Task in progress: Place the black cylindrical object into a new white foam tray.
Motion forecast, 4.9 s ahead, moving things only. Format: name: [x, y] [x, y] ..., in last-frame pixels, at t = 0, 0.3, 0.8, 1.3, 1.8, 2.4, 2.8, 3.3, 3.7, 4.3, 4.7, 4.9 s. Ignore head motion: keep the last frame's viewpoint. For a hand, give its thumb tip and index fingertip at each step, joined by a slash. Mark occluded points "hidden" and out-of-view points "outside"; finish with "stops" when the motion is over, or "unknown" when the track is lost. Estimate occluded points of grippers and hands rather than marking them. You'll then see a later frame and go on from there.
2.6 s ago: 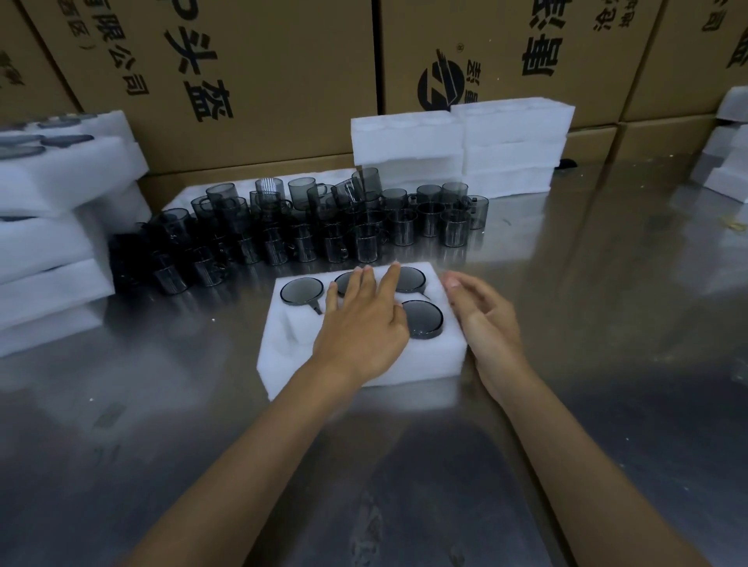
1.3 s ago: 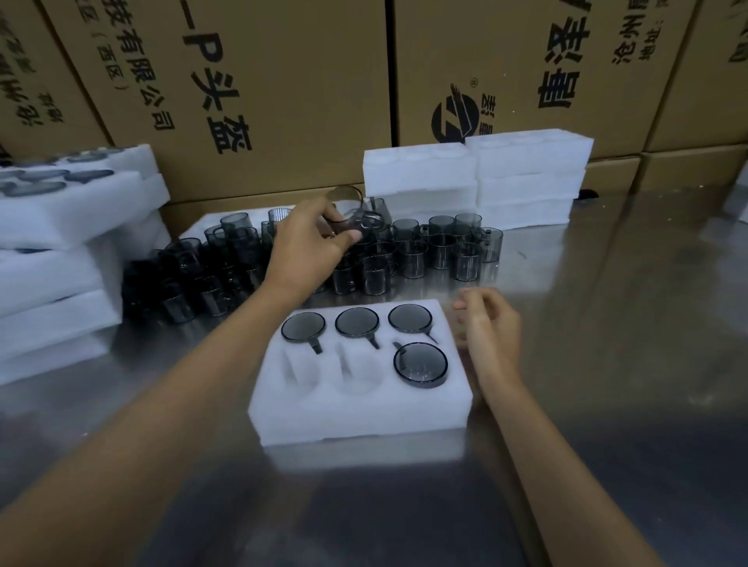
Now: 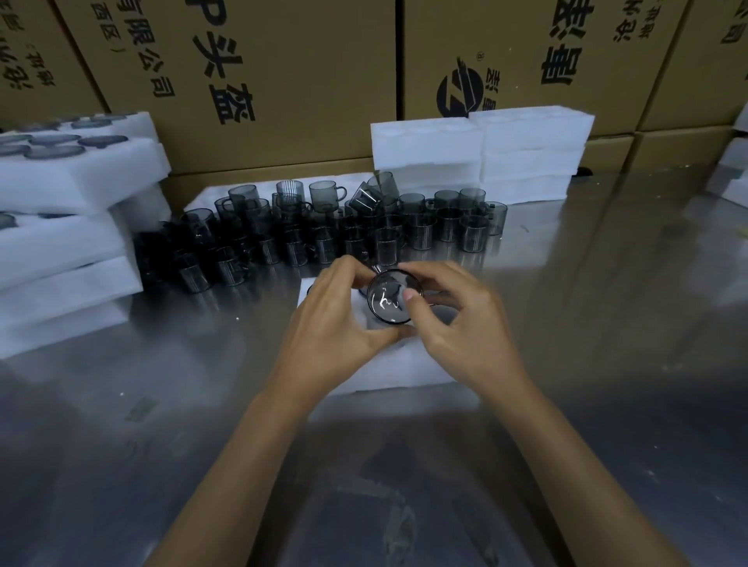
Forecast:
smoky black glass mug: [392, 297] [385, 308] [385, 321] [385, 324] [386, 329] [388, 328] [401, 325] stops
smoky black glass mug: [365, 200] [365, 200] [365, 200] [365, 200] [365, 200] [365, 200] [365, 200] [370, 199] [374, 197] [377, 222] [383, 277] [383, 284]
left hand: [418, 326]/[378, 286] [419, 348]/[386, 284] [373, 303]/[387, 292] [366, 313]/[360, 261] [368, 322]/[363, 264] [367, 318]/[330, 259] [333, 268]/[327, 249] [361, 206]/[346, 198] [368, 204]/[367, 201] [387, 234]/[377, 213] [393, 302]/[374, 249] [389, 314]/[379, 255]
right hand: [410, 291]/[400, 264] [405, 298]/[393, 279] [407, 307]/[393, 292] [402, 312]/[390, 291] [402, 324]/[388, 307] [411, 314]/[401, 305] [501, 282]/[486, 286] [505, 284]/[481, 282] [506, 282]/[482, 284] [501, 287]/[478, 293] [453, 254]/[442, 249] [399, 263]/[388, 261]

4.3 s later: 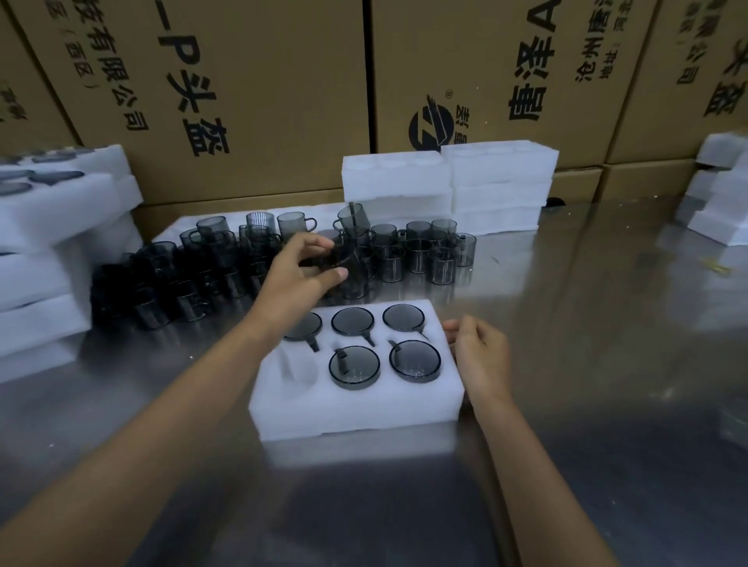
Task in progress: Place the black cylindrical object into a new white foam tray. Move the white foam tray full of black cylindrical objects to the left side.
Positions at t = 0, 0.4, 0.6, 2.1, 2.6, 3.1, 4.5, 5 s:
white foam tray: [356, 369] [356, 369] [356, 369] [356, 369] [356, 369] [356, 369] [112, 384] outside
smoky black glass mug: [331, 260] [317, 325] [316, 332] [278, 367] [282, 373] [289, 373] outside outside
left hand: [343, 271]/[333, 250] [341, 345]/[318, 291] [335, 359]/[320, 298] [273, 358]/[285, 320] [271, 380]/[280, 343] [282, 382]/[278, 330] unknown
right hand: [462, 325]/[439, 331] [403, 295]/[392, 290] [348, 304]/[337, 302] [315, 353]/[312, 344] [311, 360]/[300, 333] [308, 361]/[302, 349] [160, 302]/[173, 322] [70, 360]/[120, 365]

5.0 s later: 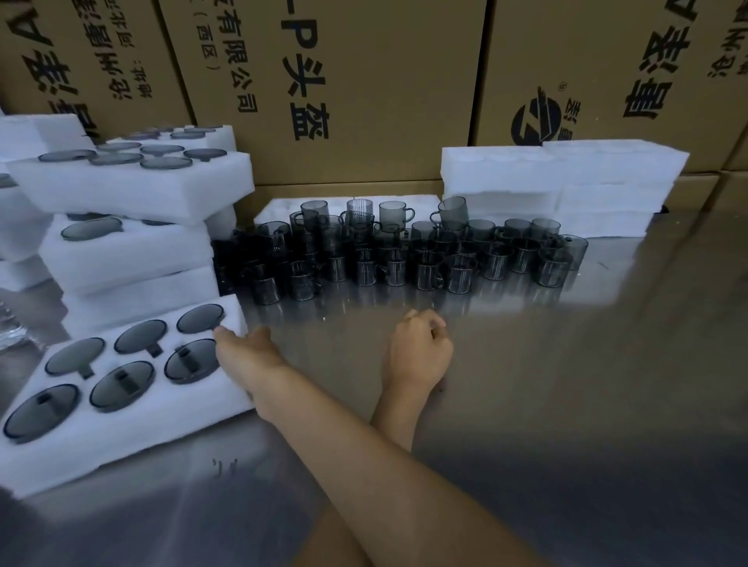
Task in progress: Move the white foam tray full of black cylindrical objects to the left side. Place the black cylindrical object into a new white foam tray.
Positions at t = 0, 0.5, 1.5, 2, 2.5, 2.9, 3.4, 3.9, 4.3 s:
white foam tray: [123, 392] [148, 385] stops
white foam tray: [499, 170] [499, 170] [504, 133] [504, 304] [494, 354] [508, 379] stops
smoky black glass mug: [460, 275] [460, 275] [460, 275] [462, 274] [463, 273] [467, 266] [447, 320] [456, 323] [466, 318]
right hand: [221, 327]/[250, 336] [406, 255]/[392, 253] [513, 158]/[497, 126] [512, 322]/[476, 283] [475, 268]/[467, 264] [463, 283]/[482, 273] [457, 339]/[470, 311] [445, 340]/[466, 291] [497, 329]/[500, 318]

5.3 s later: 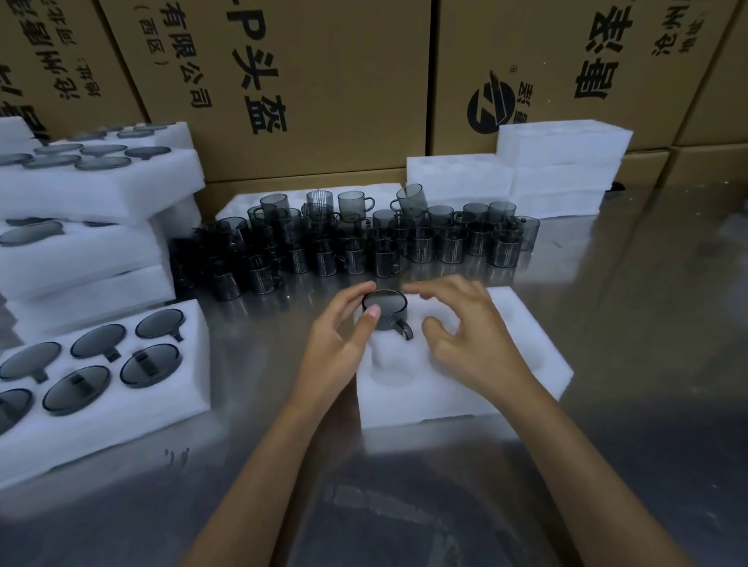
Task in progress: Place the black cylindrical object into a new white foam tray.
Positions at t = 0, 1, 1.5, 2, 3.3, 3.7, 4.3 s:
smoky black glass mug: [385, 311] [363, 311] stops
smoky black glass mug: [387, 257] [385, 258] [384, 265] [420, 262] [436, 310] [435, 313] [392, 315]
left hand: [376, 309]/[377, 286] [354, 311]/[354, 287] [359, 306]/[362, 292] [368, 299]/[366, 269] [430, 304]/[419, 282] [429, 310]/[422, 291] [376, 305]/[380, 293]
right hand: [428, 319]/[401, 295] [386, 266]/[408, 271] [397, 268]/[399, 269] [432, 299]/[448, 293] [463, 324]/[450, 294] [465, 325]/[453, 303] [469, 267]/[460, 247]

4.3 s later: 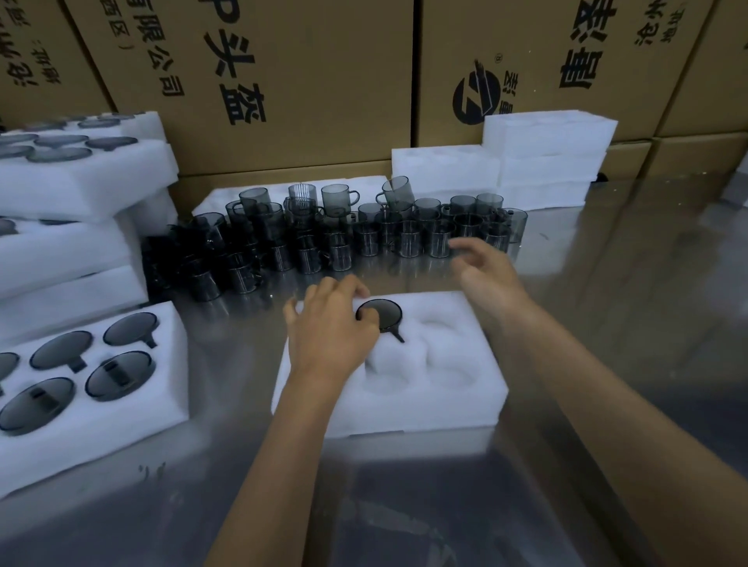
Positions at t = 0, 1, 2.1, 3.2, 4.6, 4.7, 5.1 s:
smoky black glass mug: [409, 241] [406, 251] [435, 293] [433, 308] stops
smoky black glass mug: [340, 254] [340, 254] [340, 254] [340, 254] [449, 267] [443, 284] [452, 336]
left hand: [363, 303]/[367, 290] [394, 278]/[361, 221] [436, 311]/[417, 253] [421, 306]/[422, 286] [440, 299]/[443, 292] [444, 318]/[451, 294] [479, 375]/[454, 291]
right hand: [458, 262]/[448, 241] [440, 271]/[425, 260] [452, 301]/[456, 267] [454, 324]/[436, 292] [477, 281]/[467, 229] [482, 283]/[459, 238] [452, 310]/[447, 309]

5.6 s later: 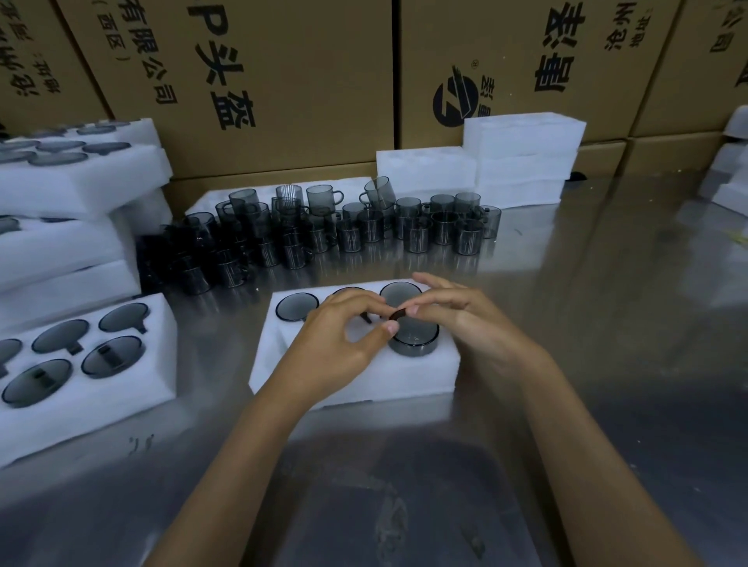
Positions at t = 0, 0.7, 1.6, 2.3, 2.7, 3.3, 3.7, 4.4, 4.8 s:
smoky black glass mug: [294, 251] [294, 251] [312, 262] [364, 279] [355, 307] [351, 340] [354, 345] [369, 343] [369, 343]
left hand: [394, 325]/[397, 315] [370, 306]/[376, 285] [314, 269]/[308, 255] [397, 277]/[345, 272] [327, 265]/[343, 260] [338, 318]/[336, 298] [343, 330]/[331, 284] [242, 302]/[219, 266] [242, 278]/[241, 268]
right hand: [405, 313]/[396, 305] [420, 288]/[425, 269] [432, 280]/[422, 279] [362, 309]/[374, 257] [354, 334]/[348, 283] [350, 327]/[343, 303] [351, 341]/[357, 292] [471, 288]/[461, 288] [458, 284]/[451, 284]

